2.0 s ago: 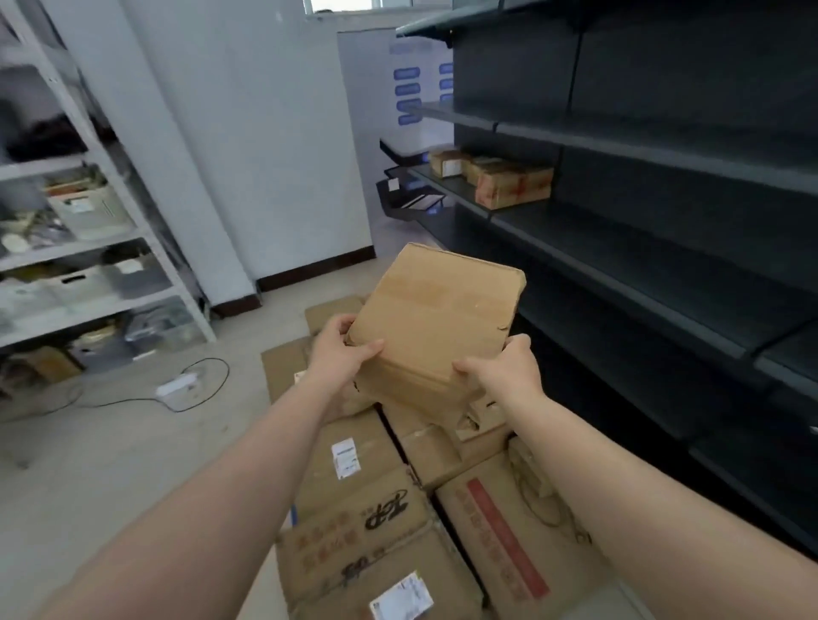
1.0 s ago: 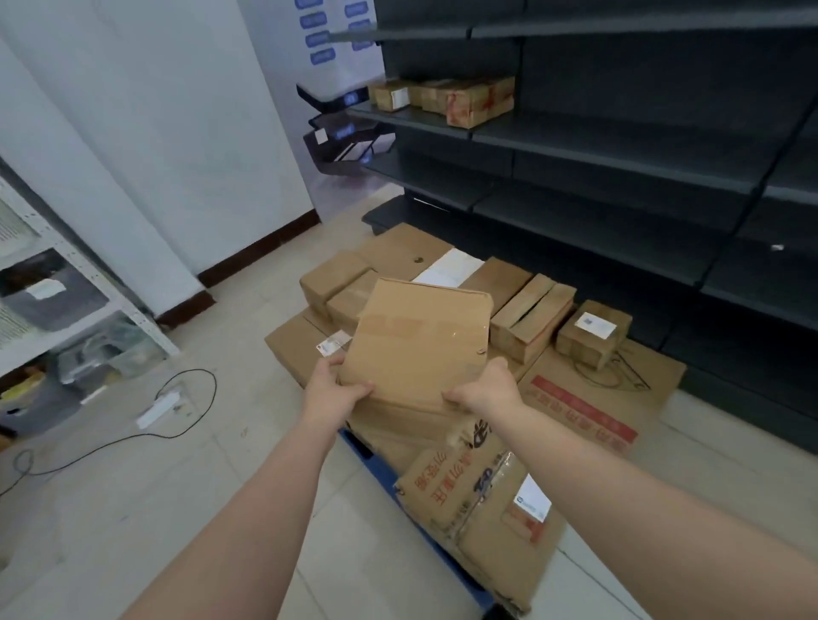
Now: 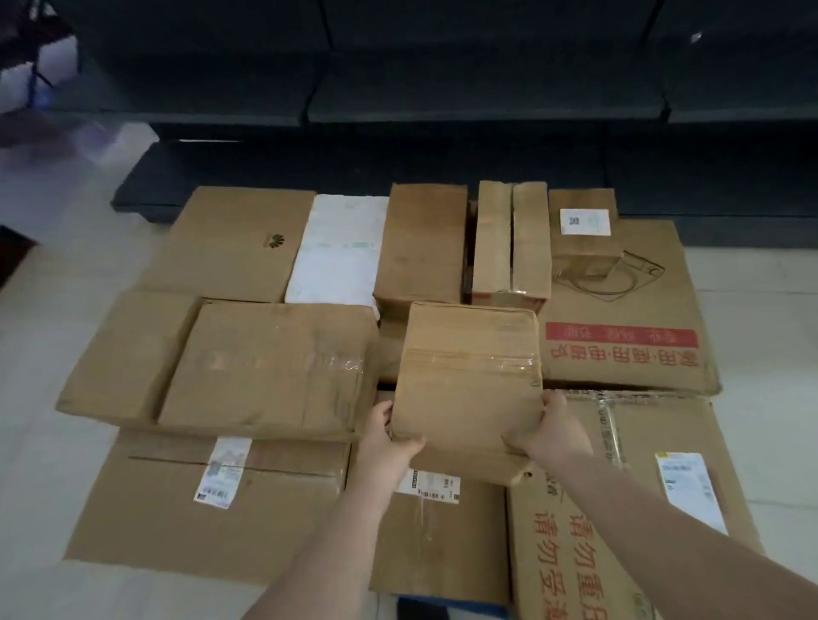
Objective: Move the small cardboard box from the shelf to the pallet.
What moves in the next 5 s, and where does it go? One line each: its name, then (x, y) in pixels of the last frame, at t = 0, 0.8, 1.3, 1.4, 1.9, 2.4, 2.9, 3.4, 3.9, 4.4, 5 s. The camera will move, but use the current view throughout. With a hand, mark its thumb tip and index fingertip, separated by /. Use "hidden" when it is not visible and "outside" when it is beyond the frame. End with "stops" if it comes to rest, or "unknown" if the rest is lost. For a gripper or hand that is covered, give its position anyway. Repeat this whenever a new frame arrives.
plain square taped cardboard box: (468, 386) (426, 366) stops
left hand: (426, 437)/(400, 399) (388, 405)/(375, 381) (380, 404)/(366, 381) (381, 407)/(368, 385) (411, 358)/(401, 326) unknown
right hand: (505, 437)/(540, 399) (451, 407)/(485, 362) (446, 406)/(485, 363) (450, 409)/(488, 368) (559, 359)/(573, 296) unknown

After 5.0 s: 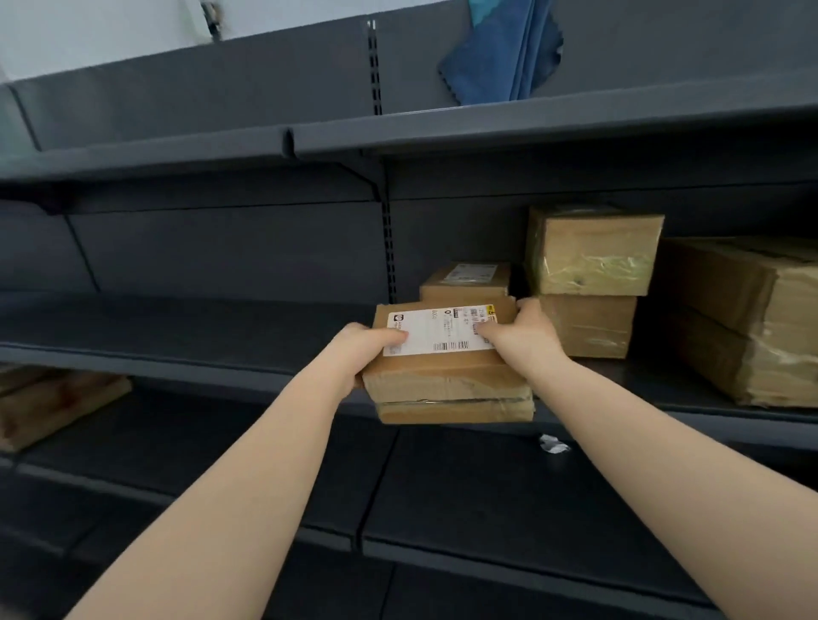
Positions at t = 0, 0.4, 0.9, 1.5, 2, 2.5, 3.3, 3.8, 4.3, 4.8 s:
flat cardboard box with white and yellow label: (447, 358) outside hidden hidden outside outside outside outside outside outside
left hand: (406, 335)/(388, 339) outside unknown
right hand: (477, 320)/(513, 301) (319, 612)/(372, 514) unknown

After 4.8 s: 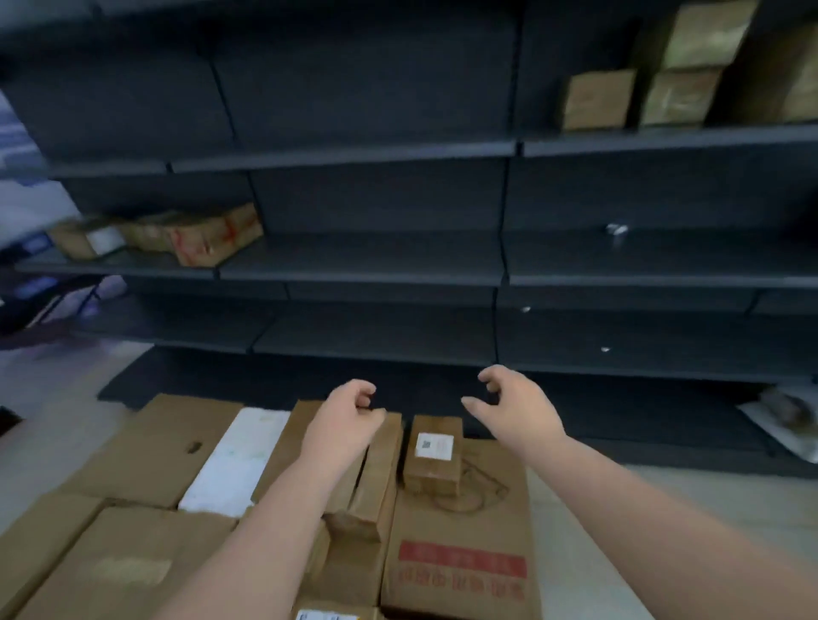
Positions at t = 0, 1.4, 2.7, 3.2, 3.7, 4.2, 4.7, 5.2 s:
small labelled cardboard box with blue sticker: (597, 100) (597, 100) (550, 180) (571, 396) (464, 553) (409, 578) (389, 540) (372, 543)
left hand: (382, 407)/(379, 384) (608, 56)/(585, 54) (564, 178)/(524, 169) (638, 453)/(557, 420) outside outside (413, 595)/(395, 570) (397, 579)/(369, 571)
right hand: (463, 393)/(476, 371) (637, 57)/(651, 49) (592, 188)/(598, 174) (683, 445)/(647, 388) outside/(576, 546) (479, 616)/(461, 540) (418, 527)/(407, 497) (392, 533)/(394, 501)

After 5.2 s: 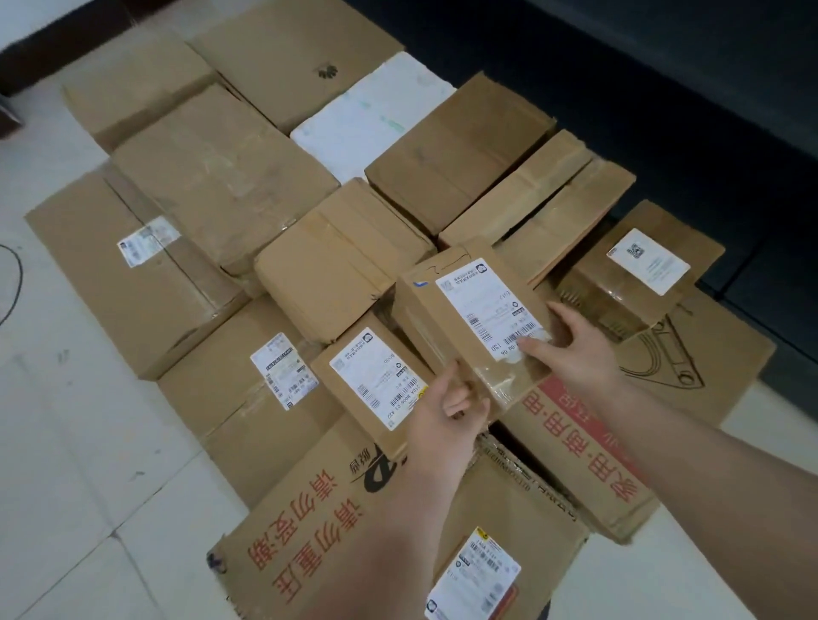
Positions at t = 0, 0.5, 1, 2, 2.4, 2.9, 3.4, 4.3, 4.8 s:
small labelled cardboard box with blue sticker: (476, 326) (451, 332) (457, 334) hidden hidden hidden hidden (463, 336) (463, 336)
left hand: (492, 402)/(457, 360) (478, 393)/(469, 361) (444, 394)/(442, 381) unknown
right hand: (517, 339)/(543, 299) (485, 351)/(503, 306) (481, 385)/(495, 335) unknown

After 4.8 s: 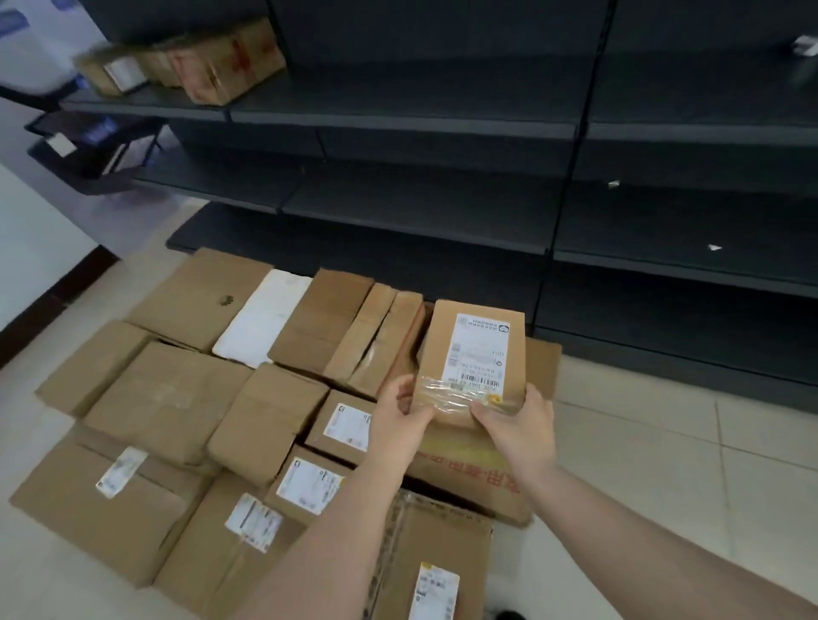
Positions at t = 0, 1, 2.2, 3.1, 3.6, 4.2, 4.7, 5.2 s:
small labelled cardboard box with yellowish tape: (470, 377) (435, 433) (442, 409) stops
left hand: (434, 404)/(422, 373) (411, 453)/(419, 438) (439, 278)/(450, 237) outside outside outside outside outside
right hand: (473, 404)/(504, 381) (420, 481)/(454, 429) (544, 305)/(564, 260) outside outside outside outside outside

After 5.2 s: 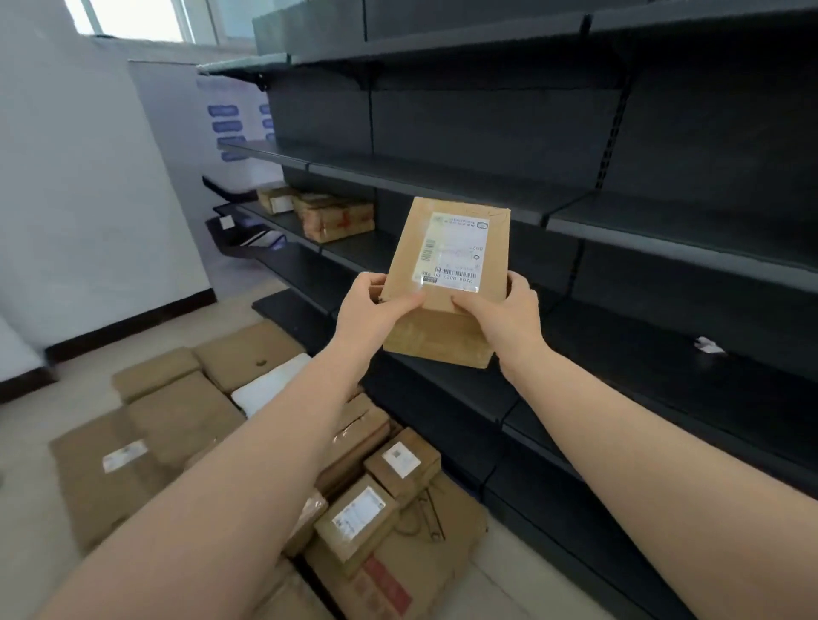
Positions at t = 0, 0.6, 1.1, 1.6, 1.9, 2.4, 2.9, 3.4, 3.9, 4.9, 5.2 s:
small labelled cardboard box with handwriting: (449, 275) (221, 521) (187, 572) (267, 578) (282, 602) (286, 579) (276, 579) (276, 579) hidden hidden hidden
left hand: (426, 290)/(399, 280) (140, 591)/(122, 548) outside/(112, 581) (224, 602)/(232, 568) (245, 616)/(255, 592) (254, 590)/(262, 567) (230, 582)/(237, 570) (188, 451)/(207, 439) (318, 451)/(347, 419) outside outside
right hand: (451, 289)/(493, 266) (196, 568)/(277, 509) outside/(208, 608) (233, 616)/(278, 610) outside (267, 601)/(301, 606) (256, 612)/(295, 606) (209, 489)/(248, 476) outside/(531, 603) outside outside

